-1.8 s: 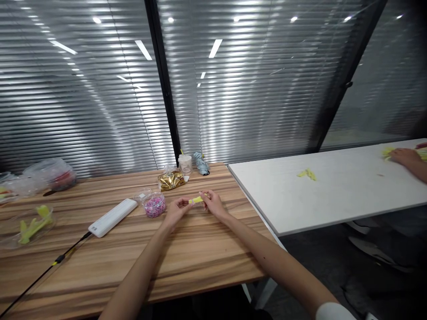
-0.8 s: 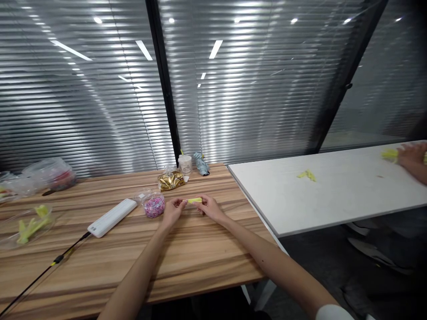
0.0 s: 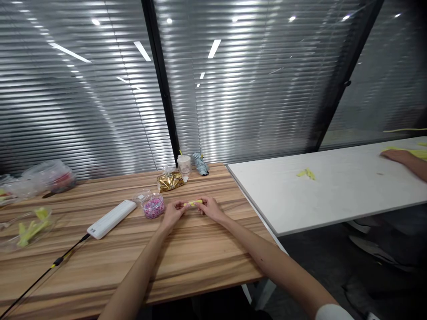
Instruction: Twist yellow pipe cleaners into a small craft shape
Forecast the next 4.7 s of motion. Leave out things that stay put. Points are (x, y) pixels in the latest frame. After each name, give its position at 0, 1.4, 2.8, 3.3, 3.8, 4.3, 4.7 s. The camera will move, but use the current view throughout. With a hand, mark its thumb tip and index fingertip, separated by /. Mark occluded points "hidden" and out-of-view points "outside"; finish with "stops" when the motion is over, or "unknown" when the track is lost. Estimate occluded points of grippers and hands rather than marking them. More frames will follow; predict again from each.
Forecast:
folded yellow pipe cleaner bundle: (192, 204) (183, 193) (183, 199) stops
left hand: (192, 205)/(190, 204) (180, 197)/(179, 195) (183, 206)/(186, 203) (184, 207)/(188, 204) stops

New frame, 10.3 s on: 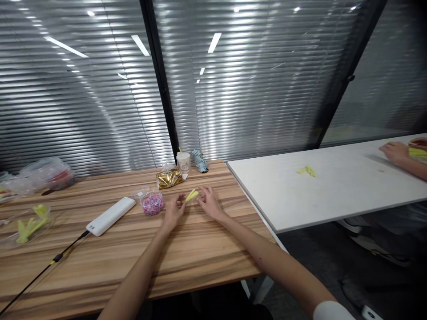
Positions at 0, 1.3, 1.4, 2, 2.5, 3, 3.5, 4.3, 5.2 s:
folded yellow pipe cleaner bundle: (191, 196) (193, 197) (193, 196) (194, 195) (194, 196) (190, 197) (186, 201) (186, 203) (192, 197)
left hand: (186, 202)/(187, 196) (188, 200)/(188, 195) (188, 199)/(187, 195) (188, 199)/(188, 195) (186, 197)/(184, 195) (181, 196)/(182, 192) (177, 195)/(179, 193) (178, 196)/(180, 196) (183, 198)/(185, 202)
right hand: (199, 199)/(196, 187) (195, 199)/(194, 191) (195, 199)/(194, 190) (196, 197)/(194, 191) (196, 196)/(194, 194) (193, 198)/(191, 199) (188, 206)/(186, 207) (187, 211)/(186, 212) (197, 191)/(196, 199)

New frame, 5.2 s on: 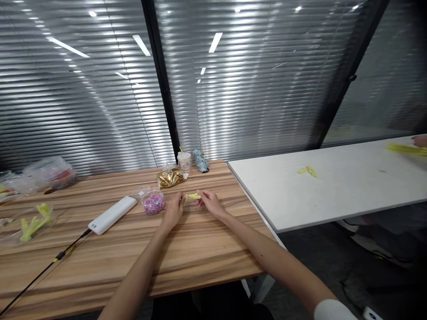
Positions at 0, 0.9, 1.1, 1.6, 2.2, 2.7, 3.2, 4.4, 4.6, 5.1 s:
folded yellow pipe cleaner bundle: (193, 196) (195, 195) (195, 194) (196, 194) (195, 193) (195, 196) (189, 193) outside stops
left hand: (184, 198)/(186, 202) (187, 197)/(191, 200) (187, 197)/(190, 200) (187, 197)/(189, 200) (186, 195)/(189, 198) (189, 197)/(190, 196) (183, 193)/(182, 193) outside (43, 239)/(45, 236) (193, 214)/(196, 205)
right hand: (198, 191)/(196, 198) (199, 189)/(199, 197) (200, 189)/(199, 196) (201, 189)/(199, 196) (199, 192)/(199, 197) (200, 189)/(196, 198) (202, 187)/(197, 196) (196, 199)/(195, 204) (195, 199)/(195, 204) (205, 189)/(204, 192)

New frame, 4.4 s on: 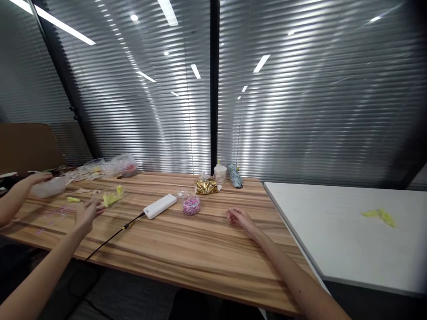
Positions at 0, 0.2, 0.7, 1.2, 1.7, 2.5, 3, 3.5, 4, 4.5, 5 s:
left hand: (102, 199)/(101, 202) (123, 207)/(123, 206) (226, 223)/(230, 215) (228, 213)/(228, 214) (228, 216)/(231, 216) (231, 217)/(233, 214) (227, 214)/(229, 208) (232, 217)/(234, 211) (230, 217)/(233, 216) (233, 218)/(233, 221) (234, 218)/(234, 221)
right hand: (230, 209)/(228, 214) (229, 209)/(228, 214) (240, 202)/(237, 205) (240, 204)/(238, 209) (239, 205)/(235, 209) (237, 207)/(234, 210) (239, 206)/(235, 208) (237, 212)/(233, 212) (233, 215)/(231, 215) (249, 200)/(246, 200) (340, 218)/(347, 215)

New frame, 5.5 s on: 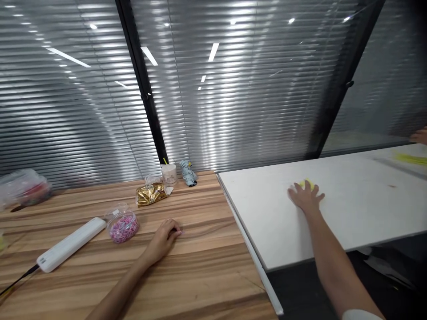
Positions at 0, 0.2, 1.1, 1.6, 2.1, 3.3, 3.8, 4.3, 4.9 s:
bunch of short yellow pipe cleaners: (306, 184) (307, 184) (252, 193) (170, 238) (170, 238) (170, 238) (170, 238) (177, 230) (184, 227)
single short yellow pipe cleaner: hidden hidden hidden (218, 198) (217, 199) (183, 211) (195, 225) (193, 220) (194, 215)
left hand: (181, 231)/(180, 234) (180, 230)/(179, 233) (185, 234)/(187, 235) (183, 238)/(185, 238) (183, 232)/(184, 234) (176, 223)/(174, 218) (175, 220)/(175, 222) stops
right hand: (291, 189)/(294, 185) (293, 188)/(294, 184) (264, 192)/(258, 186) (200, 212)/(195, 209) (224, 198)/(222, 198) (187, 214)/(180, 209) (195, 215)/(196, 213) (190, 221)/(192, 217) (196, 218)/(192, 215)

